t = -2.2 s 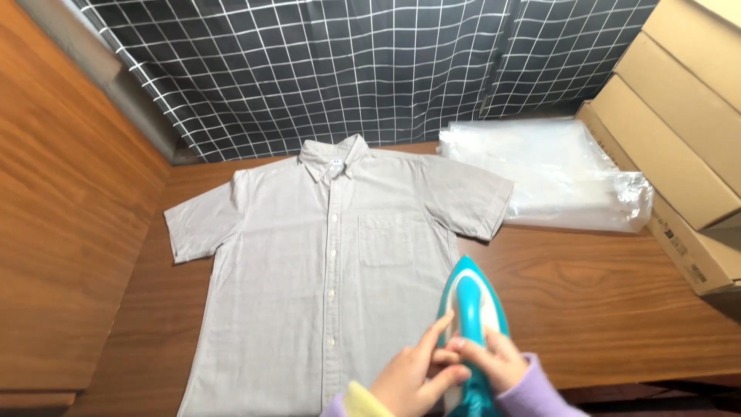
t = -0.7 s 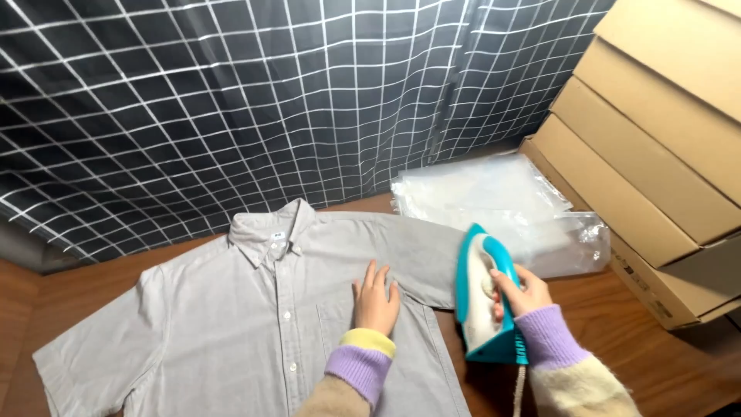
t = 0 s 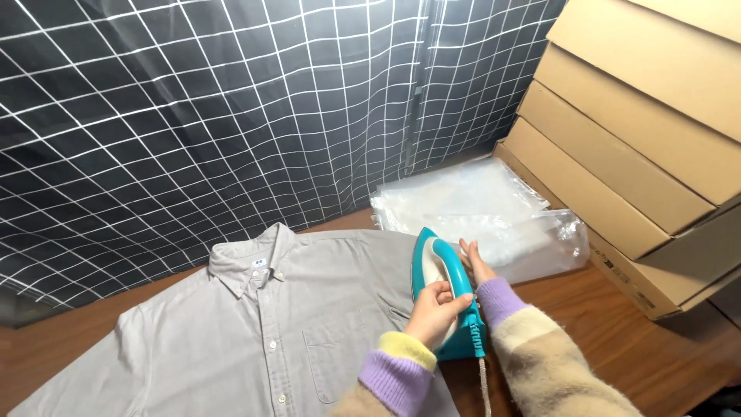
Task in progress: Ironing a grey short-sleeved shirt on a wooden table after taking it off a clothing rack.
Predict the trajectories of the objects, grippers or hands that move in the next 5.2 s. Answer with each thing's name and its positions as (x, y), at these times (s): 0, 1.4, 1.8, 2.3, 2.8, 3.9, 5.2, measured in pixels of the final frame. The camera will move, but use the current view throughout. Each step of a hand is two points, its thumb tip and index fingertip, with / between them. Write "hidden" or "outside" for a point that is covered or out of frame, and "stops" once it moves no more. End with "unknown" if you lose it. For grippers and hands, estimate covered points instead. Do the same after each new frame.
teal and white iron: (446, 294) (538, 345) (553, 387) (561, 385) stops
grey short-sleeved shirt: (276, 359) (276, 359) (276, 359) (276, 359) (311, 376) (302, 364) (260, 383)
left hand: (475, 296)/(463, 288) outside/(565, 408) outside outside outside (129, 404)/(131, 402) (179, 416)/(147, 392)
right hand: (476, 239)/(462, 239) (553, 411)/(554, 385) outside outside outside/(483, 415) (426, 283)/(432, 281) (404, 313)/(412, 283)

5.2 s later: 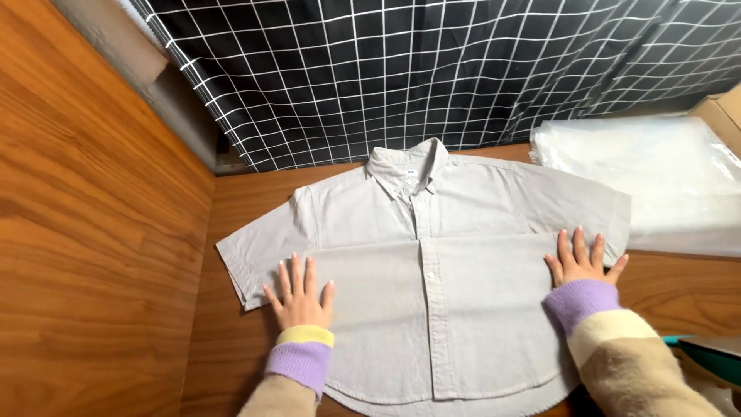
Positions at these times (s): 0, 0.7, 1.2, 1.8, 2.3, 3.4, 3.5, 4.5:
teal and white iron: (712, 361) (712, 361) outside (483, 317) (541, 302) (538, 310) (520, 313) (465, 389)
left hand: (331, 285)/(310, 258) (351, 340)/(324, 309) (443, 335)/(433, 297) (432, 326)/(421, 294) (435, 335)/(429, 298) (598, 318)/(578, 315) (567, 320)/(554, 316) (407, 343)/(408, 327)
right hand: (550, 256)/(562, 230) (592, 356)/(620, 324) (732, 400)/outside (485, 293)/(489, 310) (551, 271)/(566, 255) (605, 259)/(571, 257) (583, 268)/(560, 271) (466, 408)/(462, 386)

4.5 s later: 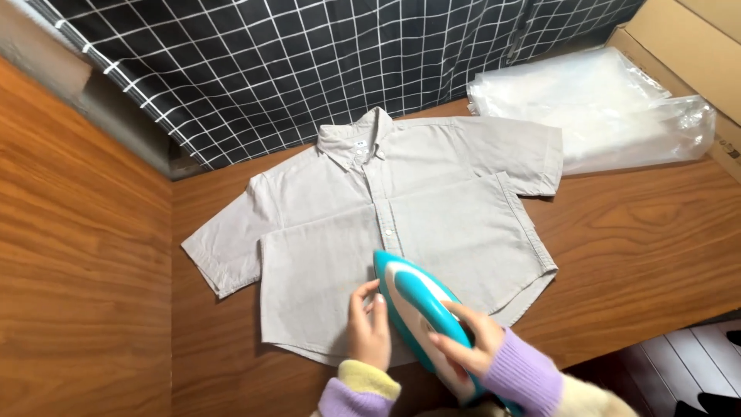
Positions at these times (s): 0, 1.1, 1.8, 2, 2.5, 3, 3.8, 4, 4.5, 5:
teal and white iron: (428, 322) (536, 294) (514, 310) (453, 324) (359, 317) (352, 276) (283, 287) (278, 285) (345, 275) (367, 324)
left hand: (377, 298)/(377, 284) (471, 302)/(469, 276) (555, 313)/(549, 303) (490, 333)/(480, 326) (368, 328)/(369, 321) (363, 254)/(361, 270) (234, 292)/(243, 283) (237, 329)/(244, 308) (294, 331)/(280, 312) (286, 321)/(279, 302)
right hand: (430, 337)/(428, 322) (534, 288)/(533, 280) (557, 259)/(536, 257) (548, 266)/(532, 261) (438, 248)/(441, 228) (404, 250)/(408, 227) (287, 281)/(302, 249) (241, 277)/(255, 281) (330, 249)/(339, 270) (352, 309)/(365, 323)

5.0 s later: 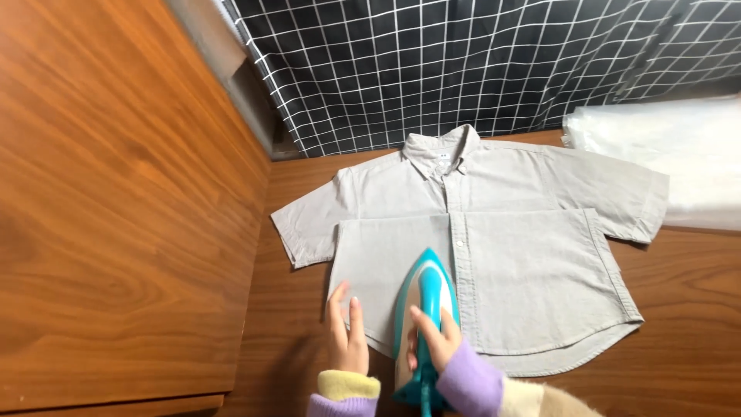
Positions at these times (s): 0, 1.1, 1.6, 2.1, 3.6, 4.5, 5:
teal and white iron: (426, 324) (346, 333) (350, 329) (433, 339) outside outside outside
grey short-sleeved shirt: (461, 240) (461, 240) (461, 240) (461, 240) (461, 240) (458, 245) (452, 305)
left hand: (352, 302)/(346, 285) (341, 319)/(345, 324) (290, 323)/(309, 302) (347, 322)/(350, 304) unknown
right hand: (413, 308)/(422, 324) (481, 281)/(479, 283) (320, 325)/(322, 334) (428, 339)/(421, 343) outside outside (586, 292)/(595, 264)

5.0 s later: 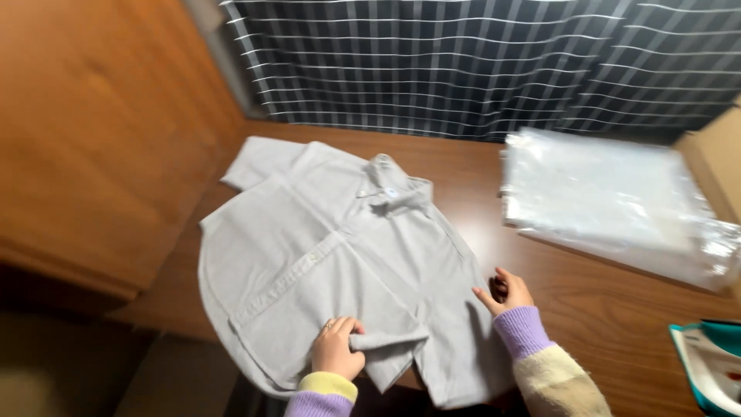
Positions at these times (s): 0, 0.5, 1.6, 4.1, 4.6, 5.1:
grey short-sleeved shirt: (342, 264) (307, 276) (282, 389) (400, 241) (423, 208) (415, 236)
left hand: (351, 354)/(359, 337) (337, 368)/(346, 352) outside (90, 31)/(98, 25) (302, 103)/(306, 98) (337, 156)/(328, 160)
right hand: (476, 290)/(498, 270) (396, 330)/(392, 314) (316, 299)/(309, 287) unknown

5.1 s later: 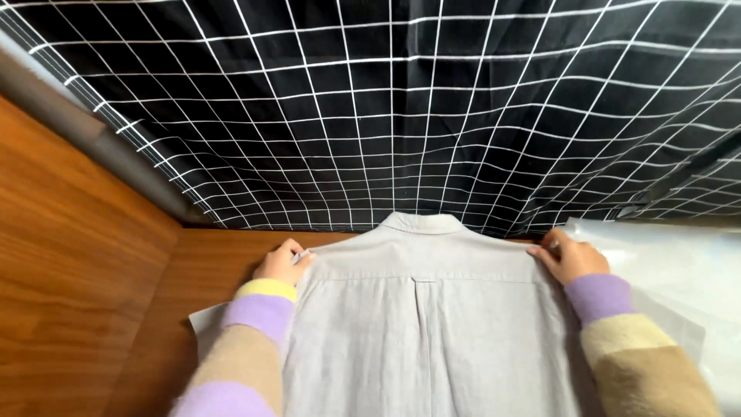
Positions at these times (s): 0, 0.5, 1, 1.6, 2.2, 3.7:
grey short-sleeved shirt: (426, 342) (423, 366) (429, 368) (428, 386) stops
left hand: (313, 255)/(301, 259) (158, 336)/(158, 339) unknown
right hand: (528, 250)/(545, 248) (713, 321)/(734, 334) outside outside outside (443, 310)/(460, 278)

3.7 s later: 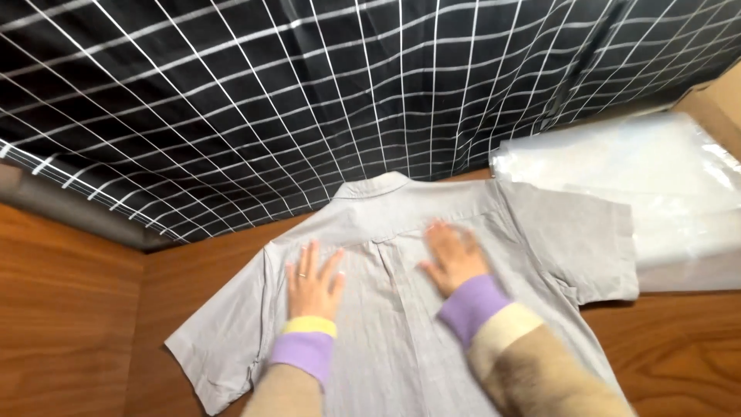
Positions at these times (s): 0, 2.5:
left hand: (343, 279)/(335, 251) outside

